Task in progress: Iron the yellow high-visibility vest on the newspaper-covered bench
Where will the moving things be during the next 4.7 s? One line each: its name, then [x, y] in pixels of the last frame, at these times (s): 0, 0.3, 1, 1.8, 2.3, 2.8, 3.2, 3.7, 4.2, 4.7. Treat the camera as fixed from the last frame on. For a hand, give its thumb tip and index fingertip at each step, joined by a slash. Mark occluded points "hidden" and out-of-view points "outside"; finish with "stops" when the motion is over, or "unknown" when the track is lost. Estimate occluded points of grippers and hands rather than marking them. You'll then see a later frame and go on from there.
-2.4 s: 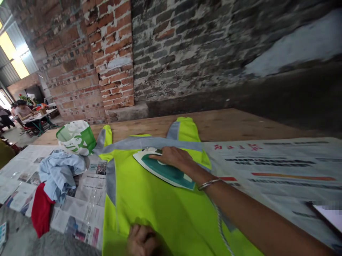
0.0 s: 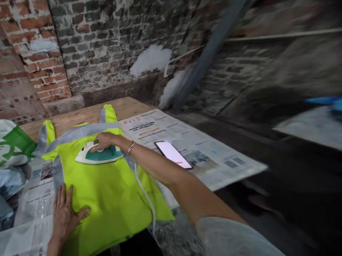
white and teal steam iron: [99, 152] [103, 181] [93, 144] [102, 177] [98, 147] [111, 188] [99, 152] [102, 164] [101, 179] [92, 150]
left hand: [85, 206]/[71, 187] [84, 204]/[68, 184] [85, 205]/[69, 186] [85, 207]/[69, 187] [103, 215]/[98, 193] [133, 232]/[132, 213] [123, 228]/[133, 213] [130, 229]/[133, 214] [132, 230]/[133, 215] [133, 230]/[134, 215]
right hand: [90, 153]/[97, 148] [95, 184]/[102, 172] [84, 142]/[91, 136] [93, 177]/[101, 167] [88, 143]/[97, 138] [100, 188]/[108, 176] [89, 150]/[98, 143] [94, 165]/[101, 158] [92, 178]/[99, 167] [83, 148]/[91, 142]

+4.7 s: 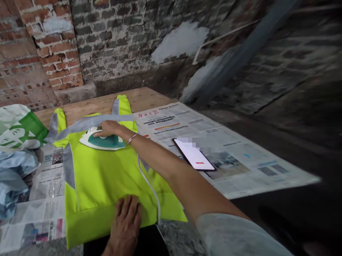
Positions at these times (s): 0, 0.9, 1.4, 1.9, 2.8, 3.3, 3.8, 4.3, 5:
white and teal steam iron: [103, 140] [107, 140] [112, 153] [116, 166] [117, 176] [106, 153] [111, 156] [117, 173] [105, 130]
left hand: [139, 220]/[142, 206] [139, 218]/[142, 204] [134, 218]/[140, 204] [134, 217]/[140, 205] [134, 226]/[132, 208] [101, 205]/[82, 190] [101, 205]/[83, 190] [112, 211]/[108, 200] [149, 227]/[137, 202]
right hand: [93, 137]/[101, 132] [98, 138]/[106, 131] [104, 152]/[111, 145] [108, 164]/[114, 155] [108, 176]/[116, 167] [95, 149]/[105, 143] [104, 155]/[111, 149] [110, 172]/[116, 162] [105, 123]/[104, 118]

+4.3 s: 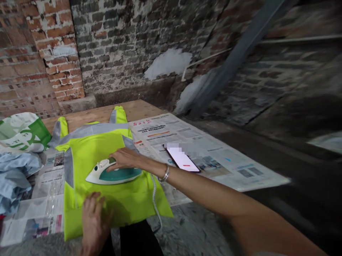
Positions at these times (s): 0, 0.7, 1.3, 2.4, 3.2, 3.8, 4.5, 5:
white and teal steam iron: [114, 173] [104, 136] [114, 175] [107, 165] [108, 146] [110, 168] [107, 157] [110, 175]
left hand: [108, 206]/[104, 196] [140, 220]/[130, 199] [134, 227]/[130, 202] [78, 153]/[78, 151] [75, 154]/[75, 149] [75, 153]/[75, 148] [75, 153]/[76, 148] [92, 191]/[94, 188]
right hand: [107, 171]/[113, 163] [104, 130]/[104, 125] [113, 167]/[112, 164] [106, 158]/[105, 154] [107, 140]/[106, 136] [111, 159]/[109, 157] [108, 151]/[106, 148] [109, 166]/[108, 163]

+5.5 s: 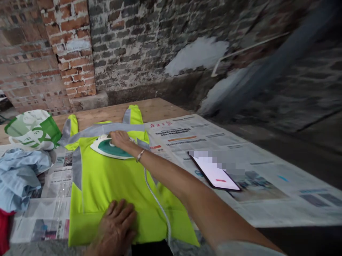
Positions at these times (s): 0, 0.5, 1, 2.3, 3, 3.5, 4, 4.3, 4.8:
white and teal steam iron: [112, 148] [116, 163] [118, 167] [109, 153] [116, 164] [117, 147] [115, 141] stops
left hand: [135, 232]/[138, 214] [129, 228]/[137, 212] [126, 226]/[136, 212] [126, 223]/[137, 211] [125, 222]/[136, 210] [129, 222]/[136, 209] [145, 153]/[142, 164] [155, 140]/[152, 144] [153, 137]/[153, 141]
right hand: [112, 140]/[112, 138] [115, 158]/[113, 153] [118, 158]/[116, 154] [111, 144]/[109, 143] [115, 157]/[115, 153] [119, 141]/[119, 137] [120, 132]/[118, 131] [120, 131]/[117, 131] unknown

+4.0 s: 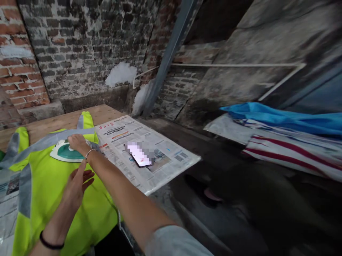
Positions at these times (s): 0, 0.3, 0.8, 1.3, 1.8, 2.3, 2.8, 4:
white and teal steam iron: [68, 151] [68, 150] [69, 150] [70, 150] [70, 153] [67, 150] [69, 175] [72, 187]
left hand: [87, 159]/[88, 169] [94, 145]/[94, 148] [93, 142]/[95, 146] [92, 147]/[98, 150] [93, 157]/[98, 162] [45, 193]/[37, 184] [39, 194]/[37, 185] [38, 193]/[37, 183]

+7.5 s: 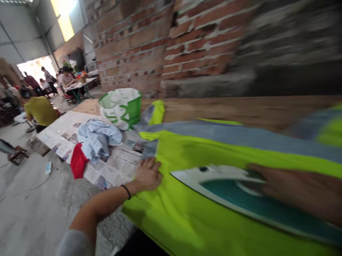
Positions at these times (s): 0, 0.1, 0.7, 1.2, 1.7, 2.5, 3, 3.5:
white and teal steam iron: [251, 198] [250, 177] [238, 143] [223, 165] [233, 162] [249, 156] [246, 143] [237, 184]
left hand: [159, 174]/[159, 163] [157, 171]/[159, 161] [158, 157]/[160, 148] [158, 156]/[159, 148] [159, 155]/[160, 147] [166, 154]/[162, 146] [161, 154]/[161, 146] [157, 158]/[160, 150]
right hand: [236, 168]/[231, 168] [244, 162]/[242, 160] [257, 126]/[247, 127] [235, 156]/[234, 146] unknown

